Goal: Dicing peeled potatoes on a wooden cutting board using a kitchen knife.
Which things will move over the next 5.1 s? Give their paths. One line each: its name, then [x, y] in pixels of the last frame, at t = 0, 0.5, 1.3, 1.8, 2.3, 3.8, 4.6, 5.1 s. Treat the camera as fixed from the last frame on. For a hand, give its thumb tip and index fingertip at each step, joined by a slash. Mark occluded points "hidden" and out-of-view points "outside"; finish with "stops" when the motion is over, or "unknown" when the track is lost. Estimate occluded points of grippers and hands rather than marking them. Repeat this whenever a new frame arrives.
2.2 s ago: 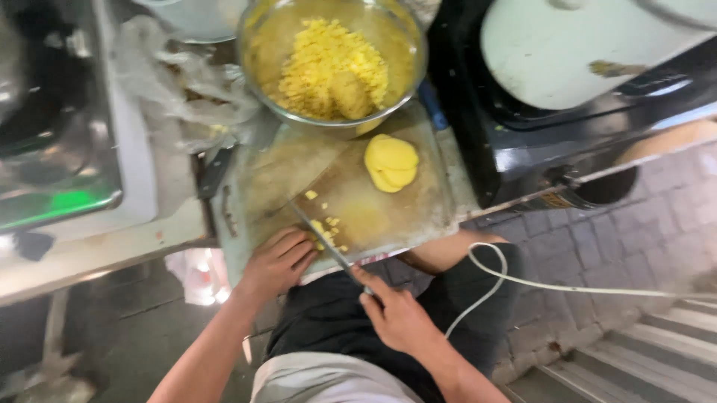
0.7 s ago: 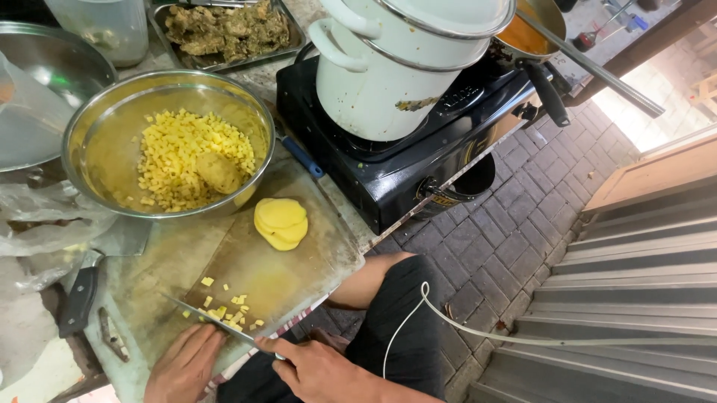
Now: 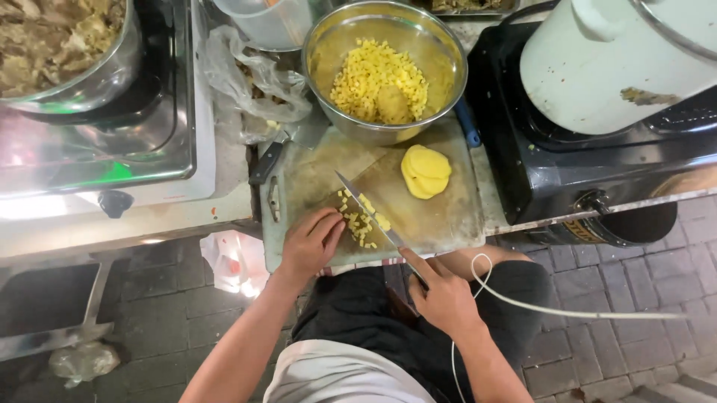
kitchen knife: [383, 229] [396, 258] [412, 247] [383, 225] [369, 217] [431, 258] [460, 172] [457, 114]
left hand: [342, 224]/[341, 219] [379, 242]/[401, 240] [377, 255]/[371, 199] [387, 216]/[375, 191] [367, 210]/[362, 192] [400, 17]/[385, 31] [451, 232]/[511, 234] [475, 177]/[513, 180]
right hand: [415, 277]/[404, 247] [420, 297]/[431, 290] [432, 290]/[427, 280] [384, 270]/[379, 260] [365, 261]/[362, 245] [439, 323]/[445, 292] [489, 268]/[497, 253] [482, 217]/[503, 209]

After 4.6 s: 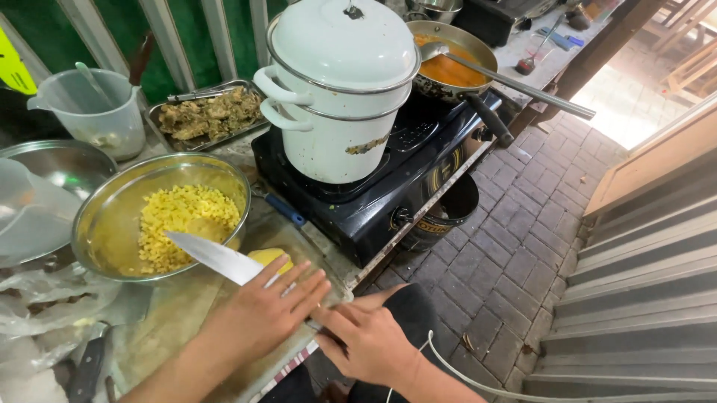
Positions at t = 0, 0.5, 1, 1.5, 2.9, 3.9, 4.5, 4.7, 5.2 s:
kitchen knife: [249, 273] [213, 236] [264, 250] [358, 345] [352, 325] [349, 326] [343, 327] [344, 327] [309, 346]
stacked potato slices / strips: [272, 263] [272, 263] [272, 263] [272, 263] [279, 279] [280, 278] [276, 281] [275, 303] [254, 349]
left hand: [288, 316]/[328, 290] [267, 268]/[293, 255] [215, 244]/[247, 244] [169, 223]/[148, 219] [277, 276]/[291, 269] [271, 295]/[290, 263] [270, 300]/[285, 266] [273, 323]/[289, 285] [255, 377]/[251, 326]
right hand: [319, 332]/[317, 316] [288, 296]/[301, 279] [311, 299]/[324, 278] [383, 394]/[392, 384] [375, 373]/[380, 365] [370, 374]/[377, 367] [366, 375]/[373, 367] [361, 375]/[372, 369] [342, 381]/[330, 348]

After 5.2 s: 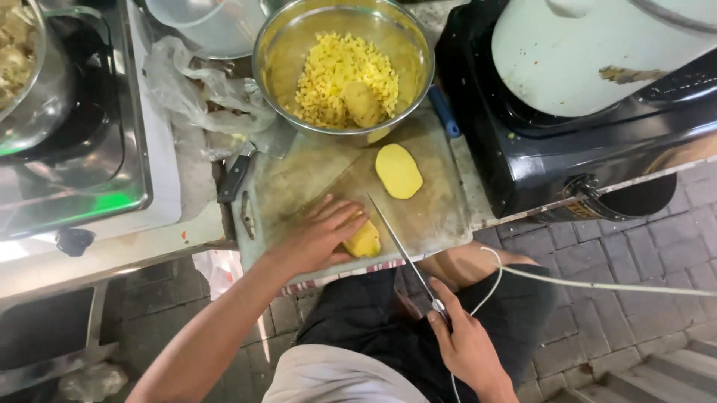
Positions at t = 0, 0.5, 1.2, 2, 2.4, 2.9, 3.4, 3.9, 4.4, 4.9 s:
kitchen knife: [412, 264] [396, 259] [391, 249] [362, 216] [367, 214] [370, 227] [356, 215] [362, 220] [365, 227] [356, 226]
left hand: [352, 261]/[367, 216] [369, 248]/[359, 235] [362, 240]/[359, 227] [366, 239]/[363, 225] [365, 245]/[363, 229] [364, 239]/[360, 226] [364, 238]/[359, 224] [362, 248]/[359, 233] [362, 239]/[357, 224] [360, 245]/[356, 231]
right hand: [431, 315]/[430, 278] [420, 305]/[413, 271] [422, 300]/[410, 264] [391, 258]/[380, 234] [398, 261]/[385, 232] [397, 272]/[385, 245] [383, 257]/[374, 230] [392, 264]/[381, 234] [397, 278]/[385, 243] [385, 268]/[376, 242]

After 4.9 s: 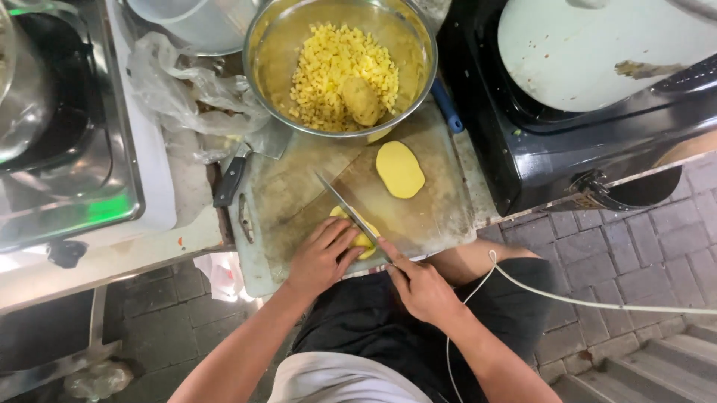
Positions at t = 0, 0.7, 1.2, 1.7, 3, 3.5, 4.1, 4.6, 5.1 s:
kitchen knife: [361, 226] [364, 229] [373, 237] [372, 235] [393, 231] [399, 223] [425, 219] [441, 257] [445, 257]
stacked potato slices / strips: [355, 232] [354, 234] [357, 231] [362, 229] [389, 234] [392, 230] [390, 244] [390, 247] [397, 222]
left hand: [365, 247]/[361, 232] [363, 251]/[357, 238] [365, 251]/[357, 233] [365, 255]/[360, 240] [368, 236]/[393, 216] [371, 229]/[393, 213] [375, 230]/[409, 235] [389, 243]/[400, 244] [392, 229]/[392, 219]
right hand: [391, 270]/[381, 243] [396, 274]/[384, 244] [394, 282]/[382, 251] [401, 274]/[386, 239] [415, 270]/[429, 255] [418, 263]/[433, 248] [447, 269]/[462, 257] [456, 318]/[475, 300] [455, 321]/[467, 305]

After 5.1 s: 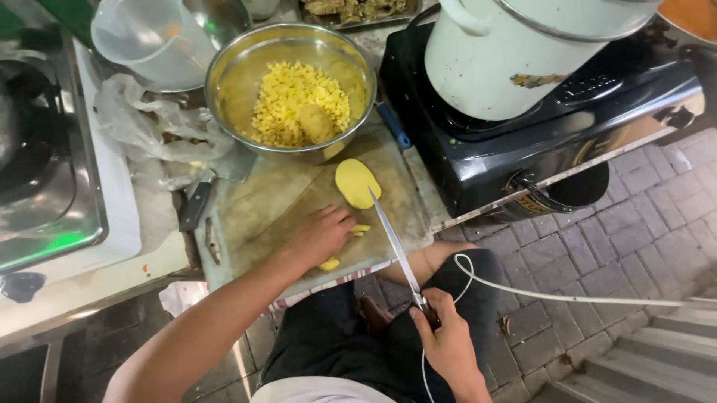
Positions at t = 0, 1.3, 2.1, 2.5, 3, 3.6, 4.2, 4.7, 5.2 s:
kitchen knife: [400, 255] [381, 274] [409, 258] [410, 257] [411, 265] [408, 272] [412, 269] [398, 270] [400, 268]
left hand: [352, 236]/[350, 227] [336, 239]/[337, 221] [353, 235]/[348, 224] [361, 242]/[352, 225] [352, 251]/[347, 223] [347, 250]/[341, 224] [336, 246]/[330, 241] [352, 245]/[350, 232] [354, 240]/[352, 220]
right hand: [415, 314]/[424, 298] [389, 333]/[391, 311] [430, 302]/[422, 284] [430, 306]/[423, 285] [431, 316]/[424, 292] [425, 317]/[419, 294] [433, 320]/[429, 301] [420, 320]/[413, 300] [422, 318]/[417, 298]

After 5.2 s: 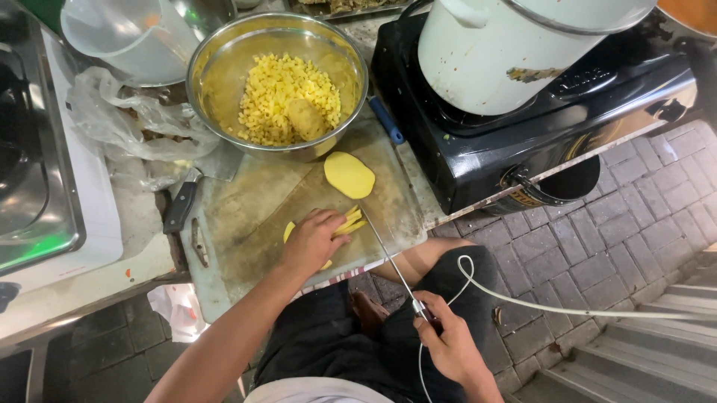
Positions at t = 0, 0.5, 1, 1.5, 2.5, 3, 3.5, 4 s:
kitchen knife: [395, 269] [396, 266] [394, 267] [391, 266] [396, 258] [398, 237] [401, 248] [399, 260]
oval potato slice: [350, 175] [350, 175] [350, 175] [350, 175] [350, 175] [361, 158] stops
left hand: [348, 241]/[346, 220] [310, 238]/[320, 229] [315, 230]/[326, 230] [323, 240]/[318, 231] [347, 239]/[348, 225] [346, 233]/[344, 225] [330, 233]/[336, 218] [301, 257]/[316, 252]
right hand: [418, 320]/[413, 298] [419, 318]/[415, 296] [420, 317]/[413, 297] [417, 316]/[410, 296] [427, 303]/[416, 284] [420, 277]/[412, 257] [425, 296]/[417, 276] [422, 312]/[415, 288]

